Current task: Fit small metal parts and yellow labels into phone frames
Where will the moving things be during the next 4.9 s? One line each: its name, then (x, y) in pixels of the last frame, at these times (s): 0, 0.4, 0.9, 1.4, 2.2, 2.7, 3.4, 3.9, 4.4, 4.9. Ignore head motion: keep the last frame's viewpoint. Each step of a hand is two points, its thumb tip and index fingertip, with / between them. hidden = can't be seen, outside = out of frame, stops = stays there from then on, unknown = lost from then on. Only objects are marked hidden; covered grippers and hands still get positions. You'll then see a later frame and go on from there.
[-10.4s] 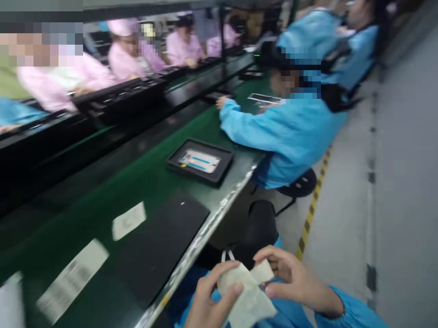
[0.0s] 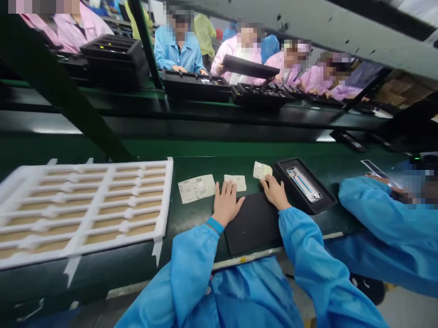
phone frame with blue strips: (304, 184) (303, 179) (302, 180) (276, 188) (246, 248) (233, 243) (241, 239) (241, 242) (240, 235) (218, 200)
phone frame with blue strips: hidden hidden hidden hidden hidden (299, 188) (301, 189) (271, 216) (267, 215) (267, 215)
shallow black tray: (305, 185) (305, 185) (305, 185) (305, 185) (264, 135) (198, 136) stops
shallow black tray: hidden hidden hidden hidden (299, 185) (299, 185) (299, 185) (299, 185) (286, 156) (234, 137)
left hand: (243, 197)/(236, 185) (240, 189)/(235, 182) (237, 187)/(236, 181) (253, 189)/(251, 179) (250, 238)/(253, 244) (239, 231)/(242, 242) (246, 229)/(246, 233) (242, 229)/(239, 239) (240, 223)/(240, 231) (220, 192)/(217, 201)
right hand: (262, 182)/(262, 178) (295, 181)/(298, 176) (297, 186)/(306, 180) (274, 196)/(286, 179) (264, 153)/(266, 148) (290, 179)/(293, 173) (297, 180)/(302, 173) (272, 194)/(268, 190) (283, 168)/(284, 165) (212, 170)/(211, 173)

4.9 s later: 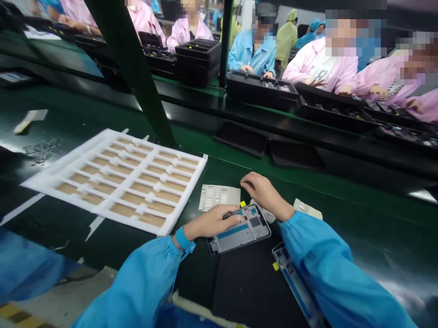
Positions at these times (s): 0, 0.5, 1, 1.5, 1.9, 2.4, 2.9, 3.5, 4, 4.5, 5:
phone frame with blue strips: (238, 229) (233, 237) (232, 241) (236, 243) (255, 255) (267, 259) (270, 265) (264, 266) (244, 263) (223, 259) (223, 259)
left hand: (244, 218)/(236, 226) (242, 225)/(235, 232) (244, 230)/(233, 234) (246, 234)/(239, 240) (253, 257)/(259, 251) (259, 262)/(263, 262) (262, 267)/(264, 267) (264, 269)/(261, 268) (247, 248)/(250, 250) (234, 239)/(235, 243) (233, 242)/(236, 244)
right hand: (245, 183)/(242, 186) (226, 187)/(225, 191) (231, 190)/(224, 192) (246, 182)/(249, 187) (275, 252)/(270, 243) (277, 261)/(278, 259) (280, 268)/(278, 270) (287, 277)/(270, 268) (265, 237)/(261, 232) (225, 199)/(222, 203) (236, 187)/(233, 190)

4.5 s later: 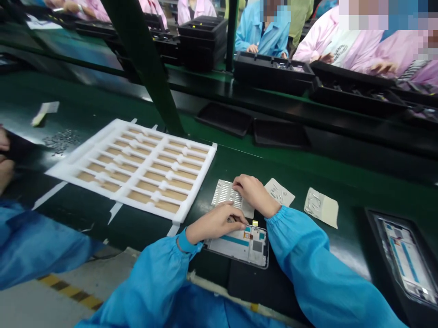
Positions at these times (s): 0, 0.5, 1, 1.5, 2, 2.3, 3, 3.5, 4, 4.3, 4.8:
phone frame with blue strips: (237, 243) (237, 243) (266, 249) (269, 253) (266, 258) (265, 268) (261, 271) (262, 274) (262, 270) (261, 268) (166, 202)
left hand: (247, 225)/(248, 229) (246, 227)/(249, 230) (258, 250)/(270, 246) (253, 258)/(273, 253) (248, 260)/(266, 256) (251, 267)/(266, 265) (249, 271)/(259, 269) (251, 276)/(261, 272) (250, 272)/(261, 269) (252, 274)/(264, 267) (164, 202)/(170, 197)
right hand: (236, 187)/(233, 191) (249, 174)/(245, 178) (329, 241)/(325, 242) (334, 246)/(330, 246) (339, 267)/(335, 267) (302, 287)/(308, 288) (275, 278)/(269, 277) (276, 284)/(265, 272) (279, 295)/(264, 274) (277, 289)/(262, 271) (346, 286)/(342, 273)

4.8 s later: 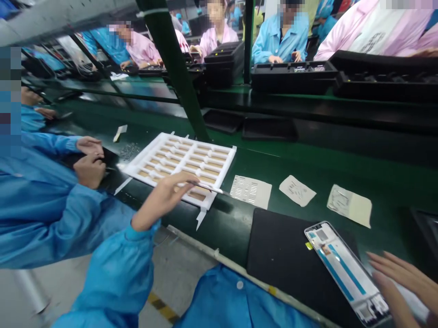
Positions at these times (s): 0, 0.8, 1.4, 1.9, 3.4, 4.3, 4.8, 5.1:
phone frame with blue strips: (197, 184) (200, 167) (200, 167) (200, 167) (200, 167) (200, 167) (200, 167) hidden
phone frame with blue strips: (346, 272) (345, 264) (256, 205) (250, 231) (261, 222) (302, 249) (303, 254) (301, 253)
left hand: (196, 184)/(200, 182) (225, 189)/(229, 180) (247, 199)/(240, 186) (260, 222)/(252, 227) (264, 218)/(263, 219) (291, 250)/(296, 251) (301, 254)/(302, 255) (286, 256)/(301, 256)
right hand: (372, 280)/(370, 268) (342, 282)/(374, 262) (270, 224)/(290, 198) (254, 181)/(252, 184) (309, 219)/(302, 218) (318, 258)/(316, 256) (326, 270)/(308, 256) (323, 273)/(306, 255)

